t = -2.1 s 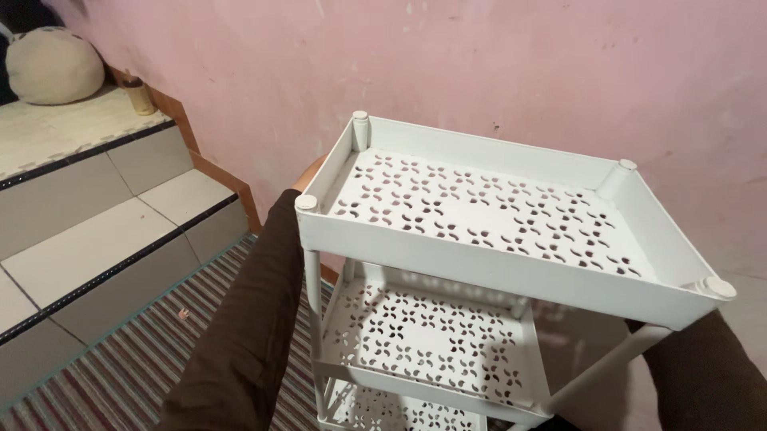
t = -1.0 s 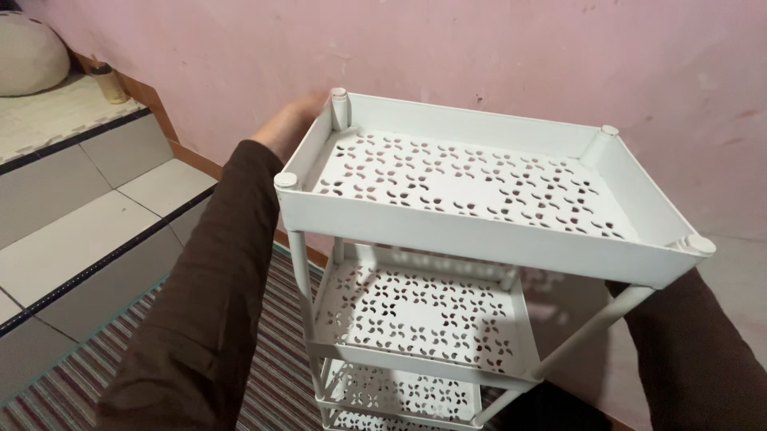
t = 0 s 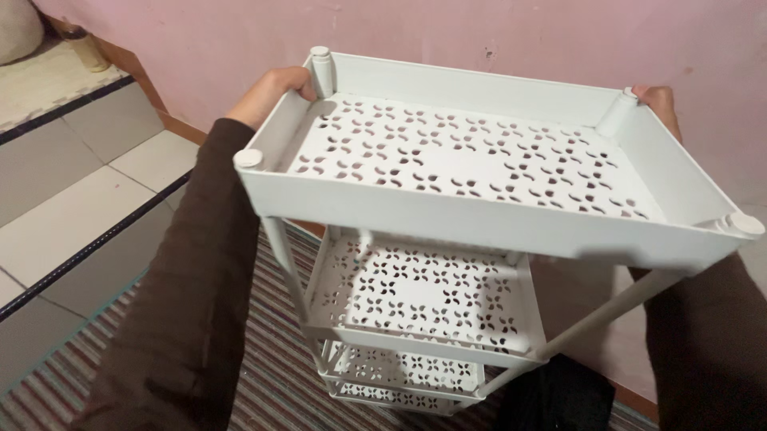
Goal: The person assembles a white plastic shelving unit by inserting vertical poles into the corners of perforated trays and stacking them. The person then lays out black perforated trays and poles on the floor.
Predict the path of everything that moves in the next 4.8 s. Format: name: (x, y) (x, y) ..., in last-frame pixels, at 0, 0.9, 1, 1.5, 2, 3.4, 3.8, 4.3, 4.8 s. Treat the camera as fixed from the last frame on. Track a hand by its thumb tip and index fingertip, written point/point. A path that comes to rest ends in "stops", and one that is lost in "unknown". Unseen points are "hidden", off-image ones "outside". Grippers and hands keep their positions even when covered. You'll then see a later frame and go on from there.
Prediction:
white plastic shelving unit: (443, 239) (440, 230) (440, 232) (436, 220) (433, 211) (428, 254) (427, 254) (425, 242) (392, 222)
left hand: (303, 87)/(306, 99) (327, 110)/(304, 92) (326, 111)/(307, 97) (253, 84)/(274, 78) (246, 110)/(240, 78) (297, 202)/(281, 184) (314, 198)/(297, 174) (300, 199)/(299, 191) (241, 187)/(244, 181)
right hand: (617, 85)/(598, 106) (618, 143)/(632, 124) (610, 141)/(620, 122) (671, 103)/(656, 84) (703, 150)/(680, 96) (578, 231)/(591, 217) (564, 237)/(571, 225) (522, 293)/(549, 269) (494, 244)/(496, 223)

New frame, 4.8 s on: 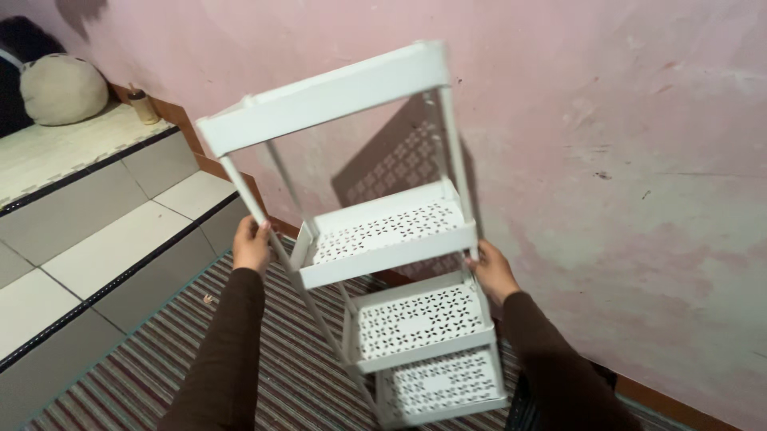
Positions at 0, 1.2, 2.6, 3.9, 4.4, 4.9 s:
white plastic shelving unit: (383, 245) (377, 255) (355, 275) (366, 245) (400, 227) (398, 222)
left hand: (266, 224)/(268, 220) (283, 267)/(244, 258) (199, 284)/(236, 301) (210, 210)/(240, 234) (279, 208)/(292, 217) (295, 215)/(298, 211)
right hand: (465, 259)/(466, 242) (464, 269)/(466, 228) (484, 306)/(485, 280) (464, 275)/(467, 270) (460, 285)/(460, 279) (466, 275)/(468, 268)

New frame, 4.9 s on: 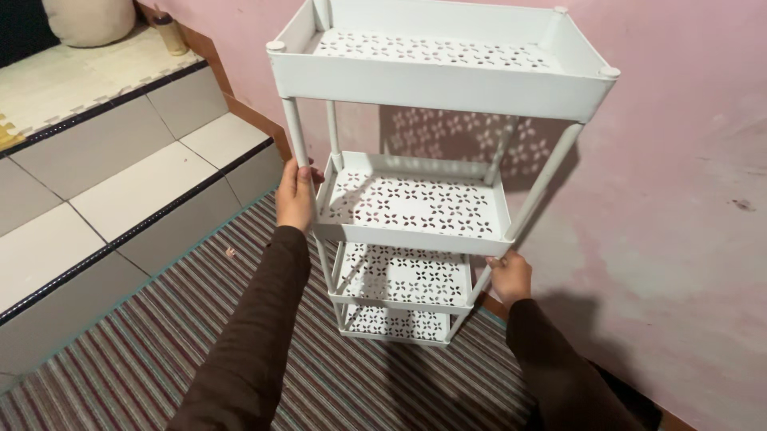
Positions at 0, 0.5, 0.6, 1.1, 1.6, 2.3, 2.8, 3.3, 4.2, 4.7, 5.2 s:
white plastic shelving unit: (413, 186) (414, 186) (415, 183) (393, 205) (399, 272) stops
left hand: (306, 166)/(312, 162) (306, 177)/(305, 166) (307, 190)/(299, 178) (358, 279)/(355, 286) (473, 386)/(464, 377) (459, 399)/(448, 393) outside outside outside outside outside
right hand: (489, 259)/(494, 252) (487, 259)/(495, 252) (487, 263)/(503, 250) (609, 321)/(632, 299) outside outside outside outside outside outside outside

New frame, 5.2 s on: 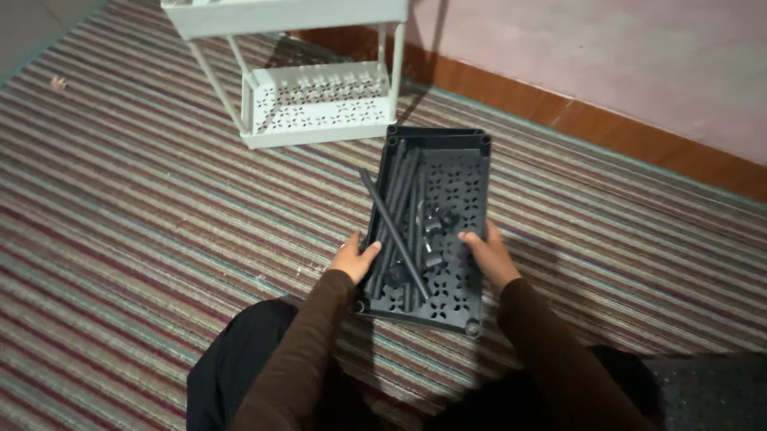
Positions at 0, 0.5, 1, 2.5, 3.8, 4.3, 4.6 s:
black tray with poles and wheels: (428, 227) (422, 224) (414, 228) (302, 212) (300, 221) stops
black perforated tray: hidden hidden (422, 129) (481, 209) (483, 213) (486, 210) (504, 201)
black perforated tray: hidden hidden hidden (409, 233) (410, 235) (430, 228) (448, 224)
left hand: (379, 244)/(357, 232) (368, 233)/(366, 236) (362, 221)/(360, 230) (238, 210)/(237, 218) (358, 262)/(347, 248) (393, 272)/(389, 264) (428, 276)/(419, 258)
right hand: (466, 237)/(474, 224) (476, 223)/(478, 215) (500, 223)/(489, 229) (526, 264)/(523, 263) (528, 268)/(521, 269) (531, 264)/(524, 265) (545, 259)/(538, 261)

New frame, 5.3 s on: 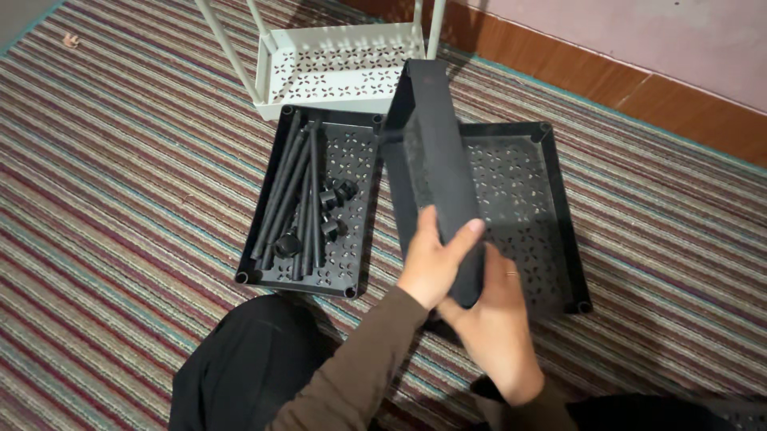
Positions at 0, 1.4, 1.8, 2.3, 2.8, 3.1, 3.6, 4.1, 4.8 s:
black perforated tray: (434, 180) (440, 237) (439, 232) (434, 236) (434, 236) (434, 236) (440, 237) (441, 230) (441, 229)
black caster wheel: (333, 229) (333, 229) (333, 229) (336, 244) (398, 308) (392, 309) (371, 319) (381, 314) (393, 309)
left hand: (472, 228)/(453, 210) (399, 254)/(383, 243) (403, 256)/(382, 225) (344, 249)/(335, 230) (399, 301)/(399, 299) (380, 303)/(379, 295) (374, 300)/(377, 295) (376, 278)/(374, 304) (372, 275)/(380, 294)
right hand: (442, 296)/(482, 245) (489, 297)/(500, 274) (485, 293)/(500, 271) (478, 301)/(488, 274) (395, 323)/(400, 281) (390, 321)/(390, 289) (378, 329)/(374, 297) (386, 321)/(377, 297) (388, 317)/(394, 296)

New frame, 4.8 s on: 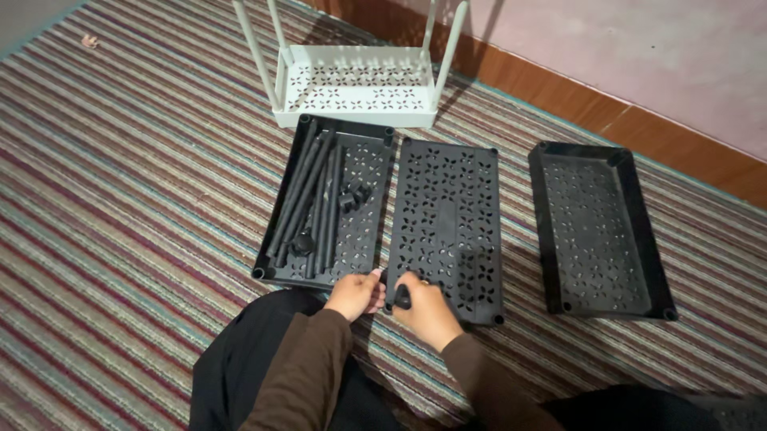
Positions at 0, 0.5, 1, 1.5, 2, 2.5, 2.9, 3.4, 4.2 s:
black caster wheel: (403, 297) (397, 301) (382, 302) stops
left hand: (376, 272)/(382, 291) (375, 268)/(383, 285) (378, 273)/(385, 287) (373, 271)/(380, 284) (369, 265)/(368, 259) (361, 257)/(363, 245) (367, 258)/(366, 250) (345, 249)/(342, 236) (357, 207)/(342, 199)
right hand: (394, 309)/(400, 288) (392, 313)/(397, 292) (392, 317)/(392, 297) (385, 317)/(391, 287) (424, 294)/(434, 252) (461, 232)/(476, 205) (504, 247)/(510, 229) (513, 245)/(514, 229) (489, 254)/(490, 238)

